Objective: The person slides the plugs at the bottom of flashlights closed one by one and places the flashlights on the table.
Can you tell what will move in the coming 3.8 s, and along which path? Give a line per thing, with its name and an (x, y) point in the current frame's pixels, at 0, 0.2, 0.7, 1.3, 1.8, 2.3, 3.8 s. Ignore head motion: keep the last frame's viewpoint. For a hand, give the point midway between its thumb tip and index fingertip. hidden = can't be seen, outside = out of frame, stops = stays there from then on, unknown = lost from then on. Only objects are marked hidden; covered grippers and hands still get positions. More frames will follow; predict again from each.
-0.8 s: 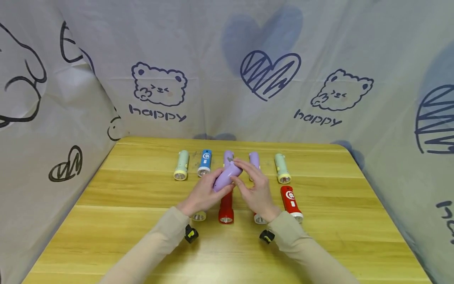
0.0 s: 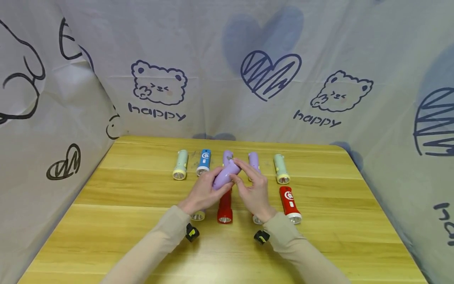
purple flashlight with yellow rim: (226, 175) (225, 175) (222, 175) (222, 176) (221, 170) (210, 157) (175, 200)
left hand: (230, 176) (230, 175) (228, 173) (227, 174) (226, 171) (215, 157) (181, 194)
right hand: (230, 166) (230, 166) (231, 168) (234, 170) (235, 166) (248, 159) (265, 176)

